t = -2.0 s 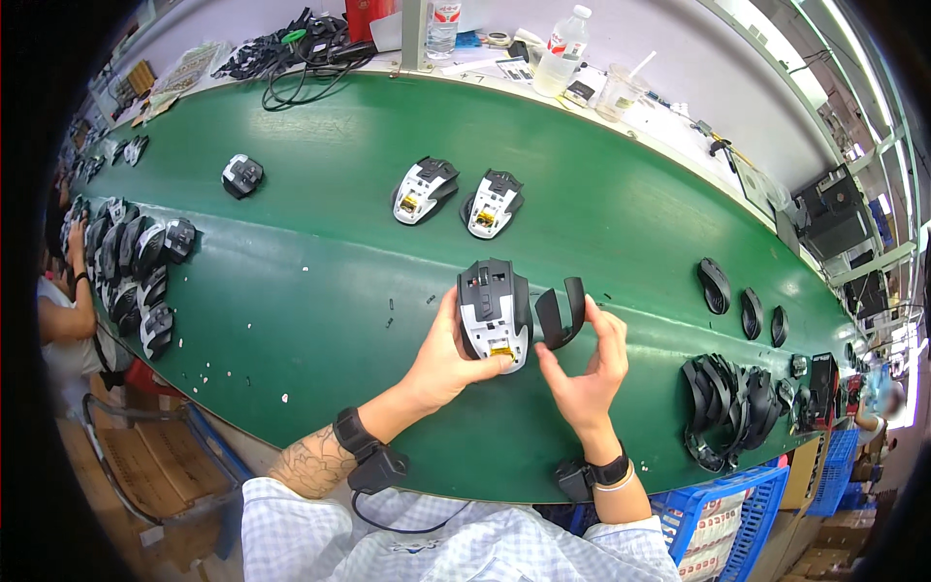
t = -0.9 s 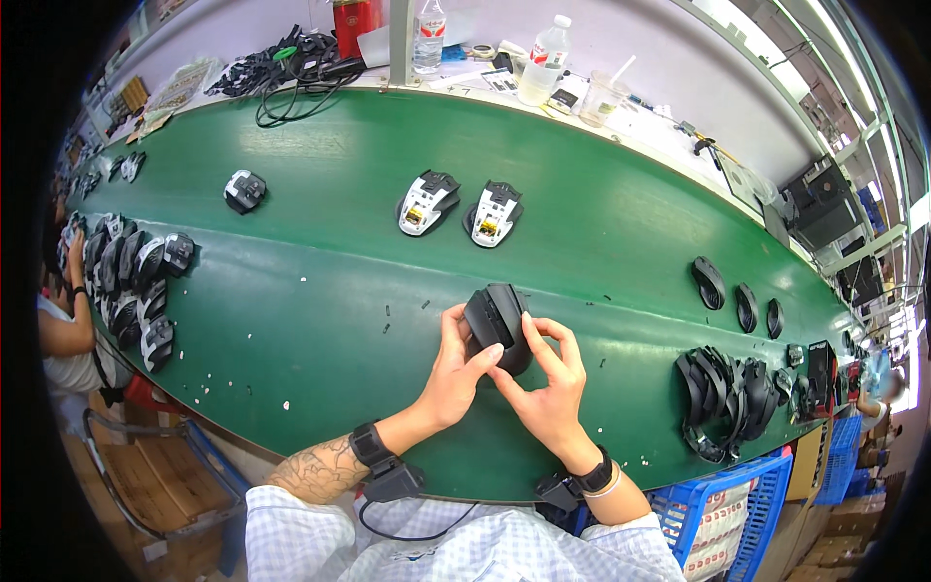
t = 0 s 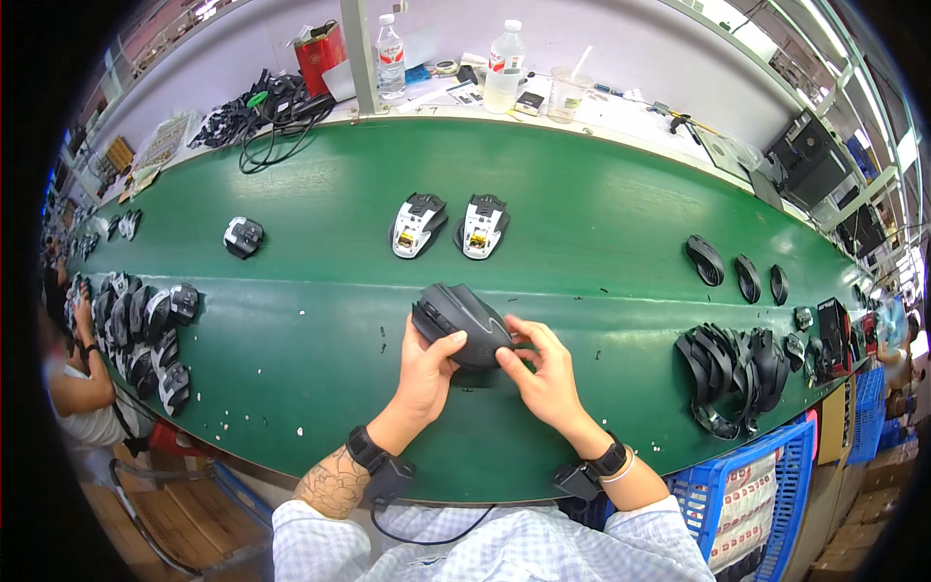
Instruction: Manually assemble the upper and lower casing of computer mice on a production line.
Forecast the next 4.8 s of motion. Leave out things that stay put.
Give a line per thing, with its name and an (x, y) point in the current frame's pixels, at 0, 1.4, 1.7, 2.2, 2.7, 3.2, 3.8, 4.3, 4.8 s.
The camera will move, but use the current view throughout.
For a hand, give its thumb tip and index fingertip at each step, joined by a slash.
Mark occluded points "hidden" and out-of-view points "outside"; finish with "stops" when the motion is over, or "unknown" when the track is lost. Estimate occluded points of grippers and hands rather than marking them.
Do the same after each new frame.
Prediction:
black and white mouse body: (457, 329) (438, 331) (434, 331) (448, 347) (442, 343) (456, 328) (528, 287) (618, 257) (618, 257)
black mouse top cover: (465, 322) (446, 324) (442, 324) (450, 343) (444, 337) (459, 322) (530, 285) (620, 255) (620, 255)
left hand: (461, 333)/(445, 306) (462, 354)/(428, 305) (458, 349)/(424, 303) (414, 312)/(443, 339) (414, 319)/(446, 357) (473, 358)/(475, 380) (475, 362)/(477, 383) (475, 383)/(469, 394) (479, 384)/(472, 396)
right hand: (495, 356)/(513, 314) (491, 348)/(485, 337) (467, 382)/(492, 309) (482, 375)/(483, 315) (472, 374)/(488, 304) (480, 359)/(499, 303) (533, 311)/(565, 277) (619, 269)/(659, 249) (727, 373)/(741, 346)

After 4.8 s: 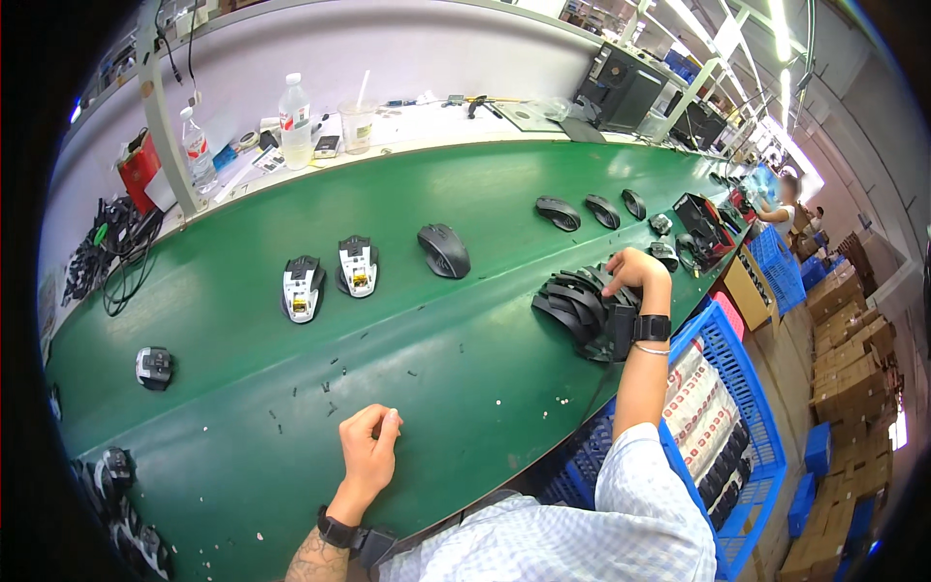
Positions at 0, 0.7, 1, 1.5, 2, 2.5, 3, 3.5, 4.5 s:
black and white mouse body: (356, 266) (356, 266) (356, 266) (356, 266) (356, 266) (356, 266) (397, 253) (320, 256) (329, 368)
black mouse top cover: hidden hidden hidden (627, 275) (389, 370) (365, 381) (438, 267) (439, 262) (352, 364)
left hand: (393, 413)/(394, 426) (397, 413)/(396, 427) (399, 413)/(398, 426) (402, 410)/(400, 420) (354, 386)/(381, 395) (326, 377)/(355, 393) (397, 254)/(366, 238) (333, 267)/(292, 245) (314, 368)/(320, 353)
right hand: (608, 299)/(610, 272) (627, 330)/(623, 289) (630, 328)/(627, 289) (618, 307)/(633, 272) (406, 392)/(369, 343) (380, 401)/(345, 353) (427, 285)/(438, 253) (431, 278)/(437, 250) (357, 399)/(364, 342)

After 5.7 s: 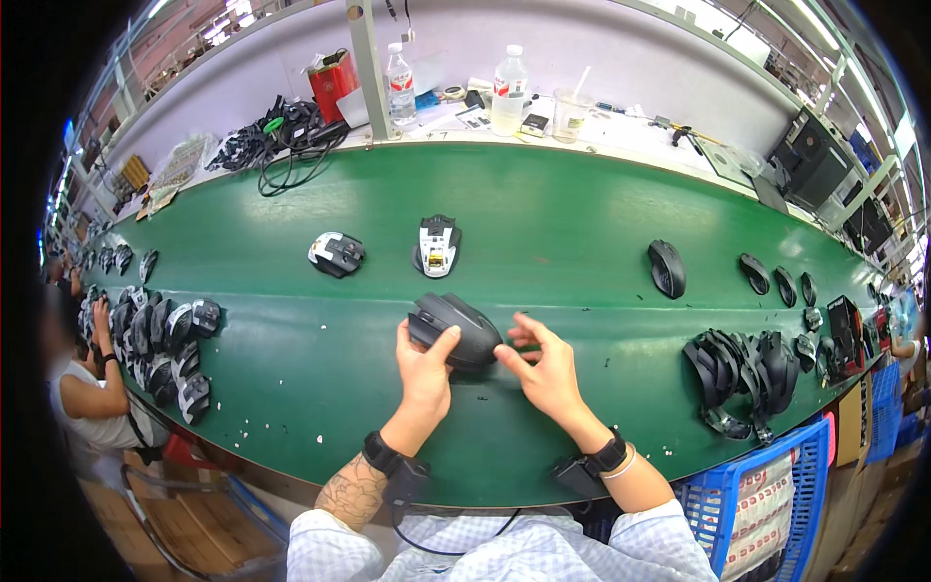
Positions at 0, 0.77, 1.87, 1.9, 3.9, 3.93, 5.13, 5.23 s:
black and white mouse body: (454, 333) (456, 337) (482, 346) (483, 347) (623, 256) stops
black mouse top cover: (461, 327) (463, 331) (483, 341) (484, 341) (624, 253) stops
black mouse top cover: hidden hidden hidden hidden hidden hidden (518, 331) (532, 314)
left hand: (457, 329)/(430, 312) (452, 330)/(439, 314) (429, 316)/(458, 326) (427, 315)/(459, 327) (516, 492)/(538, 513) (500, 492)/(523, 509) (492, 305)/(493, 350) (504, 293)/(502, 332)
right hand: (493, 353)/(512, 320) (497, 347)/(493, 361) (496, 378)/(506, 322) (497, 376)/(506, 324) (753, 405)/(772, 371) (753, 404)/(772, 369) (520, 353)/(520, 302) (529, 338)/(538, 287)

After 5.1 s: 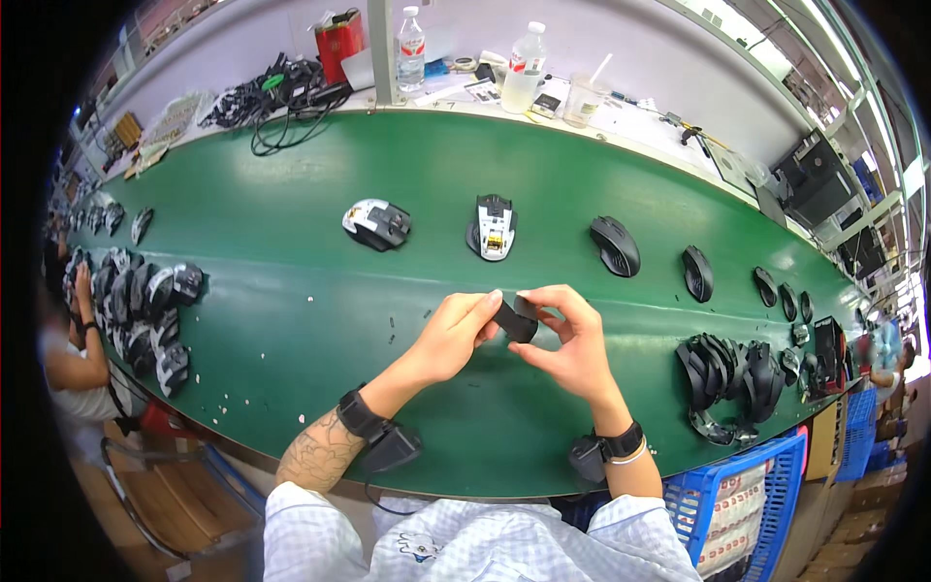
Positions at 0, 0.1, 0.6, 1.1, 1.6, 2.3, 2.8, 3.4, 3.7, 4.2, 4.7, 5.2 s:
black and white mouse body: (492, 227) (492, 227) (496, 218) (474, 268) (476, 299) (486, 316) (466, 313) (458, 306) (459, 307) (457, 307) (469, 316) (474, 317)
black mouse top cover: (519, 319) (533, 302) (576, 272) (562, 279) (485, 306) (491, 312) (472, 309) (466, 300) (467, 302) (465, 301) (474, 312) (478, 311)
left hand: (494, 289)/(490, 336) (507, 277)/(500, 317) (511, 234)/(470, 197) (451, 255)/(472, 251) (458, 296)/(461, 278) (493, 327)/(469, 298) (471, 316)/(448, 286) (453, 304)/(447, 275) (455, 306)/(449, 278) (446, 302)/(448, 278) (467, 316)/(451, 279) (426, 283)/(452, 301)
right hand: (519, 342)/(524, 289) (528, 326)/(543, 274) (565, 291)/(579, 264) (553, 297)/(584, 256) (478, 346)/(507, 302) (488, 343)/(511, 305) (480, 346)/(503, 306) (502, 319)/(499, 337) (504, 320)/(502, 340) (480, 336)/(485, 341) (471, 350)/(504, 293) (476, 351)/(518, 284)

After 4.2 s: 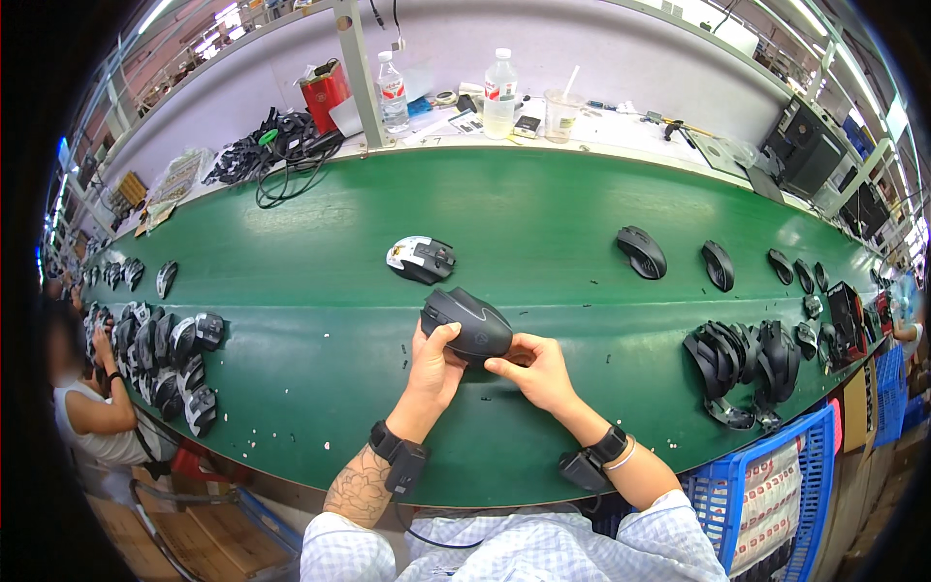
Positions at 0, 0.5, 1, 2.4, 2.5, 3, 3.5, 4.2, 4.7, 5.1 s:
black and white mouse body: (465, 327) (478, 335) (483, 334) (493, 341) (497, 338) (503, 328) (503, 329) (608, 252) stops
black mouse top cover: (473, 322) (482, 331) (486, 329) (494, 334) (499, 331) (504, 322) (504, 323) (610, 249) stops
left hand: (454, 324)/(455, 302) (475, 335)/(458, 303) (433, 309)/(460, 323) (434, 309)/(460, 339) (433, 310)/(462, 340) (503, 340)/(514, 365) (498, 341)/(509, 366) (500, 346)/(501, 374) (506, 353)/(508, 382) (505, 353)/(509, 383)
right hand: (490, 353)/(497, 357) (484, 367)/(509, 310) (488, 367)/(520, 299) (502, 362)/(516, 324) (508, 356)/(519, 321) (510, 343)/(524, 319) (507, 342)/(523, 319) (656, 289)/(688, 263) (726, 410)/(741, 395) (708, 408)/(716, 404)

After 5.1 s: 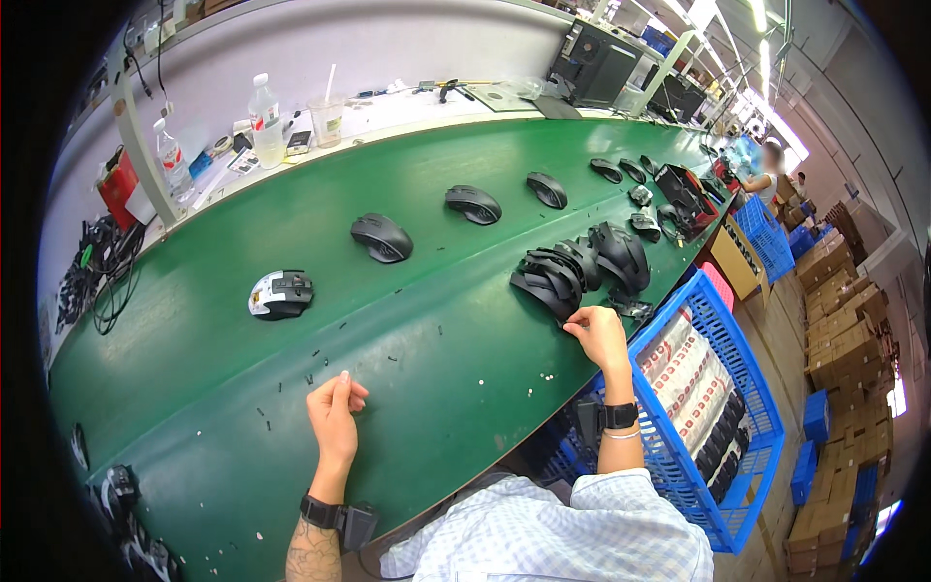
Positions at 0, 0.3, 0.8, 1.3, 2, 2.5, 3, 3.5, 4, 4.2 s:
black and white mouse body: (281, 294) (281, 294) (281, 294) (281, 294) (281, 294) (311, 280) (286, 290) (296, 353) (281, 365) (289, 368)
black mouse top cover: (547, 290) (543, 312) (468, 366) (385, 375) (350, 361) (374, 287) (374, 283) (380, 281) (328, 355) (331, 347)
left hand: (342, 373)/(361, 398) (346, 374)/(364, 398) (380, 381)/(388, 386) (342, 364)/(357, 373) (313, 362)/(329, 362) (311, 279)/(293, 269) (300, 284)/(265, 286) (270, 366)/(286, 347) (291, 367)/(284, 352) (292, 363)/(283, 344)
right hand: (568, 329)/(575, 322) (573, 342)/(578, 336) (462, 352)/(470, 355) (369, 341)/(370, 350) (364, 383)/(332, 342) (371, 314)/(369, 268) (373, 299)/(375, 270) (378, 308)/(373, 266) (341, 393)/(335, 332) (342, 379)/(339, 328)

